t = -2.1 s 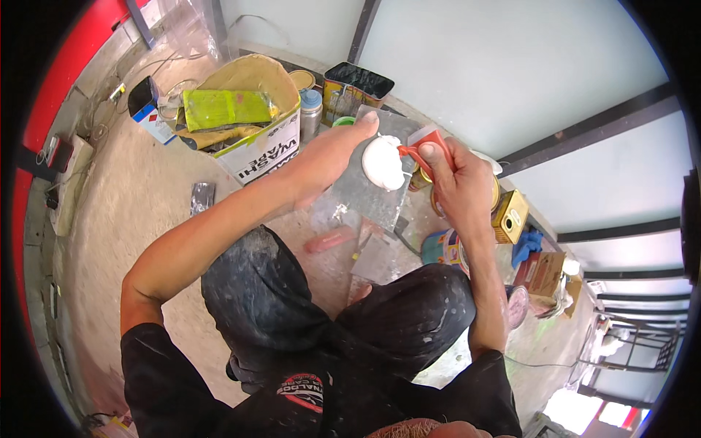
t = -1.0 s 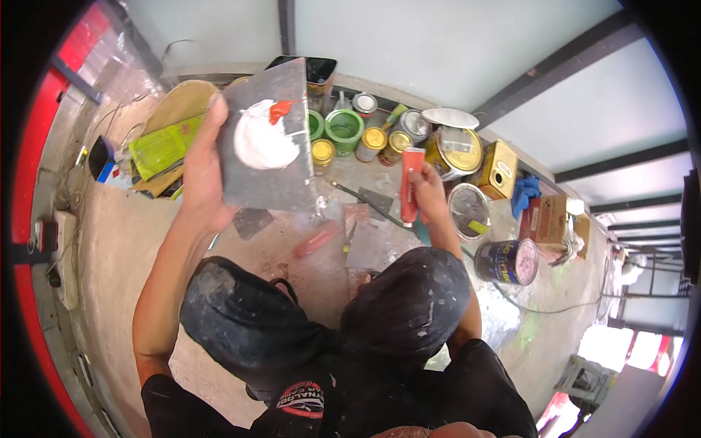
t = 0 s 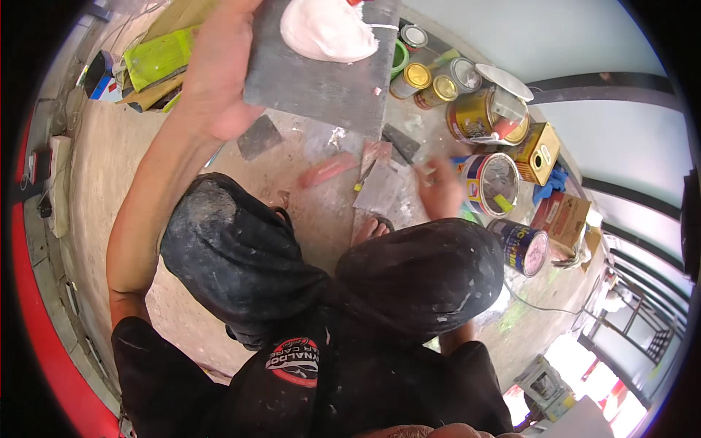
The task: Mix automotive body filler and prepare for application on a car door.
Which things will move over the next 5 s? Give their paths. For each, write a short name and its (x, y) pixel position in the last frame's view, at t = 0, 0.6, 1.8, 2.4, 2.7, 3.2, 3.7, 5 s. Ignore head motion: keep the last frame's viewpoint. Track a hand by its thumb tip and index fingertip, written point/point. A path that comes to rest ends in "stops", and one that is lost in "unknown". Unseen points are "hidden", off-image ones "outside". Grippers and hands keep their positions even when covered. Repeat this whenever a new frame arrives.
metal mixing plate with body filler: (323, 55) (316, 58) hidden hidden hidden hidden hidden (660, 356)
shiny metal filler spreader: (380, 188) (400, 185) outside outside outside (602, 437) (627, 406) (626, 388)
right hand: (426, 166)/(436, 158) (408, 179)/(414, 188) outside outside outside outside/(598, 429) (631, 401)/(632, 394) (623, 393)/(619, 391)

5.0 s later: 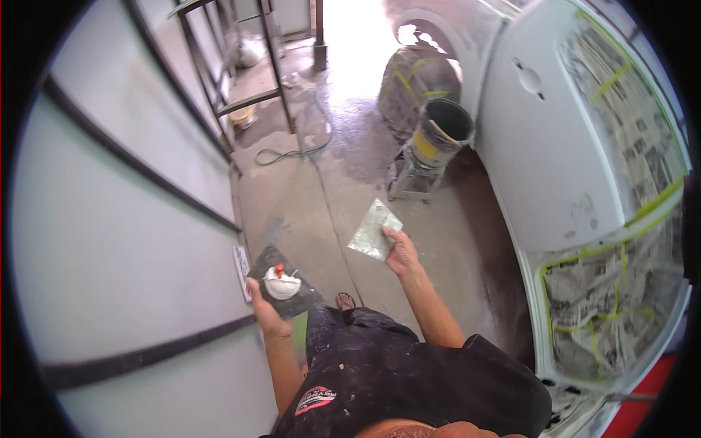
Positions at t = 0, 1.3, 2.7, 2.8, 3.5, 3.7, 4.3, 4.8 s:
metal mixing plate with body filler: (282, 285) (442, 219) (496, 203) (496, 202) (482, 228) (465, 239) (457, 224) (475, 211)
shiny metal filler spreader: (375, 231) (451, 247) (494, 218) (493, 217) (470, 264) (460, 267) (471, 245) (481, 232)
left hand: (248, 277)/(270, 262) (432, 233)/(461, 228) (504, 188)/(502, 209) (504, 188)/(502, 209) (470, 243)/(502, 237) (455, 248)/(482, 249) (469, 207)/(475, 224) (485, 196)/(486, 214)
right hand: (386, 227)/(384, 218) (461, 254)/(461, 246) (481, 242)/(492, 210) (482, 240)/(493, 208) (478, 271)/(483, 264) (464, 274)/(463, 264) (465, 269)/(469, 232) (465, 252)/(475, 218)

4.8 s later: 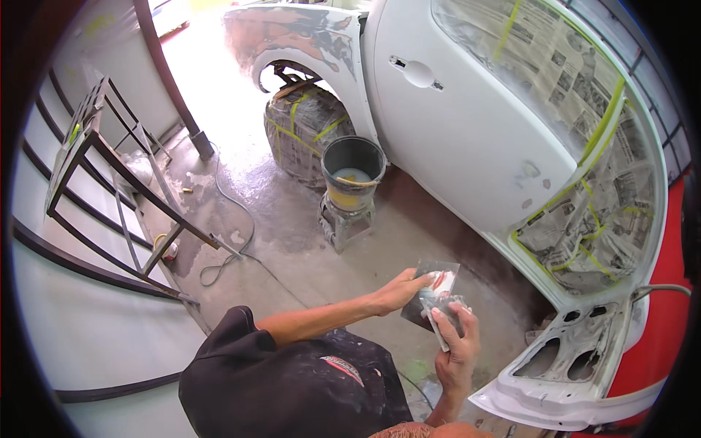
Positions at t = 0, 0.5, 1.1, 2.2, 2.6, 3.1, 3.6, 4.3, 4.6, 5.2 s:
metal mixing plate with body filler: (430, 291) (411, 283) (417, 298) (430, 279) (420, 271) (435, 269) (416, 293) (414, 293) (413, 280) (418, 295)
shiny metal filler spreader: (447, 320) (458, 318) (455, 312) (447, 304) (421, 311) (450, 306) (468, 306) (462, 314) (415, 319) (429, 307)
left hand: (434, 273)/(442, 284) (406, 257)/(426, 271) (421, 315)/(441, 296) (431, 262)/(439, 274) (414, 249)/(430, 263) (424, 271)/(438, 248) (418, 302)/(425, 284) (417, 267)/(427, 281) (409, 260)/(424, 274) (420, 309)/(444, 287)
right hand: (441, 342)/(436, 316) (457, 333)/(455, 313) (468, 316)/(460, 307) (447, 324)/(440, 299) (420, 333)/(411, 309) (459, 312)/(465, 301) (478, 312)/(471, 296) (455, 334)/(447, 307) (416, 344)/(398, 320) (445, 305)/(444, 293)

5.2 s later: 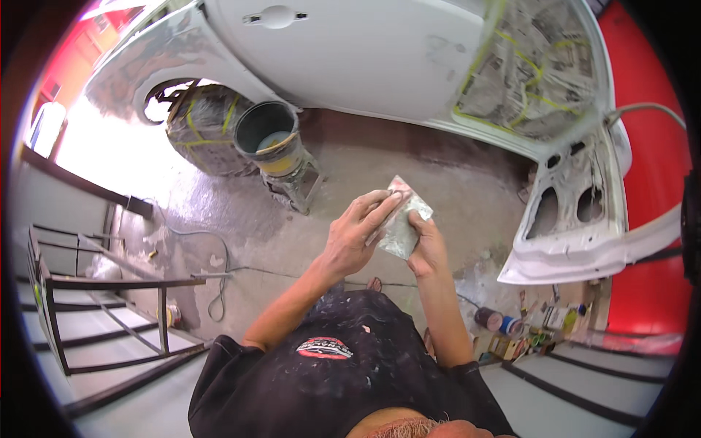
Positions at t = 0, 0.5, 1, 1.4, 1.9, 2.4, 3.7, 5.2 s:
metal mixing plate with body filler: (378, 217) (371, 217) (373, 213) (372, 212) (359, 191) (371, 224) (372, 203) (395, 207)
shiny metal filler spreader: (402, 219) (405, 211) (440, 219) (405, 232) (451, 214) (437, 202) (394, 236) (434, 208)
left hand: (389, 228)/(397, 195) (353, 191)/(372, 199) (359, 187)/(382, 192) (359, 187)/(379, 202) (337, 191)/(358, 187) (381, 235)/(394, 209) (360, 184)/(389, 186) (387, 180)/(406, 186)
right hand: (415, 210)/(410, 198) (412, 226)/(408, 202) (445, 245)/(426, 220) (414, 253)/(389, 235) (455, 228)/(457, 205) (447, 203)/(439, 190) (412, 265)/(380, 252) (447, 236)/(424, 214)

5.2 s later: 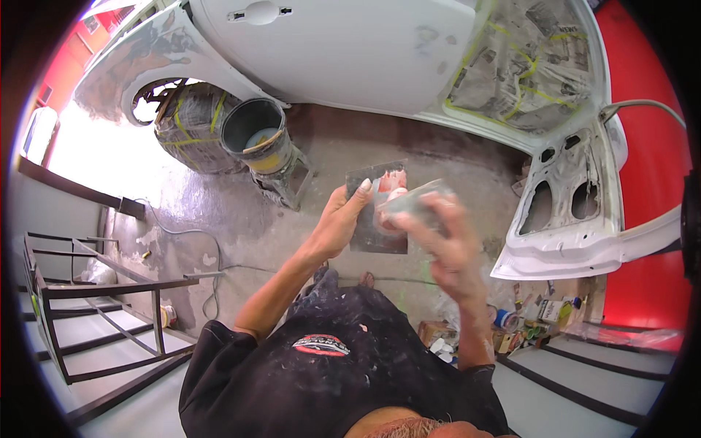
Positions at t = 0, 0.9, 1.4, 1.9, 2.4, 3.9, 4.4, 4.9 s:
metal mixing plate with body filler: (377, 208) (363, 204) (382, 215) (368, 215) (366, 213) (383, 197) (374, 216) (371, 213)
shiny metal filler spreader: (417, 208) (403, 223) (403, 215) (413, 199) (431, 220) (408, 217) (435, 191) (429, 221)
left hand: (368, 180)/(389, 185) (346, 178)/(377, 179) (392, 224)/(400, 193) (350, 186)/(371, 197) (353, 187)/(378, 190) (389, 212)/(386, 173) (378, 229)/(384, 203) (356, 185)/(383, 187)
right hand: (432, 237)/(406, 215) (415, 247)/(390, 231) (420, 207)/(415, 197) (419, 218)/(416, 192) (448, 239)/(424, 217) (428, 212)/(422, 199) (457, 199)/(454, 184) (450, 246)/(422, 220)

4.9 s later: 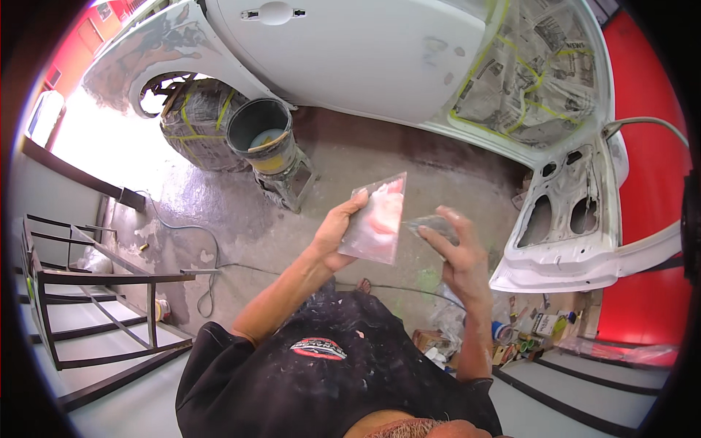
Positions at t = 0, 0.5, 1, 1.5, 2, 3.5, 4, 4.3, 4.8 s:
metal mixing plate with body filler: (375, 219) (384, 218) (377, 199) (392, 203) (374, 229) (373, 201) (402, 234) (374, 234) (370, 228)
shiny metal filler spreader: (432, 229) (421, 217) (390, 238) (411, 222) (432, 196) (391, 239) (421, 235) (433, 220) (404, 245)
left hand: (362, 191)/(388, 193) (380, 189)/(401, 199) (363, 185)/(394, 189) (392, 216)/(389, 178) (375, 223)/(376, 207) (358, 179)/(388, 184) (411, 248)/(427, 218) (381, 254)/(397, 227) (363, 202)/(386, 207)
right hand: (451, 255)/(425, 227) (430, 245)/(409, 223) (408, 272)/(374, 254) (431, 218)/(428, 206) (454, 207)/(450, 194) (410, 266)/(384, 248) (432, 229)/(425, 218) (446, 222)/(433, 207) (411, 268)/(393, 248)

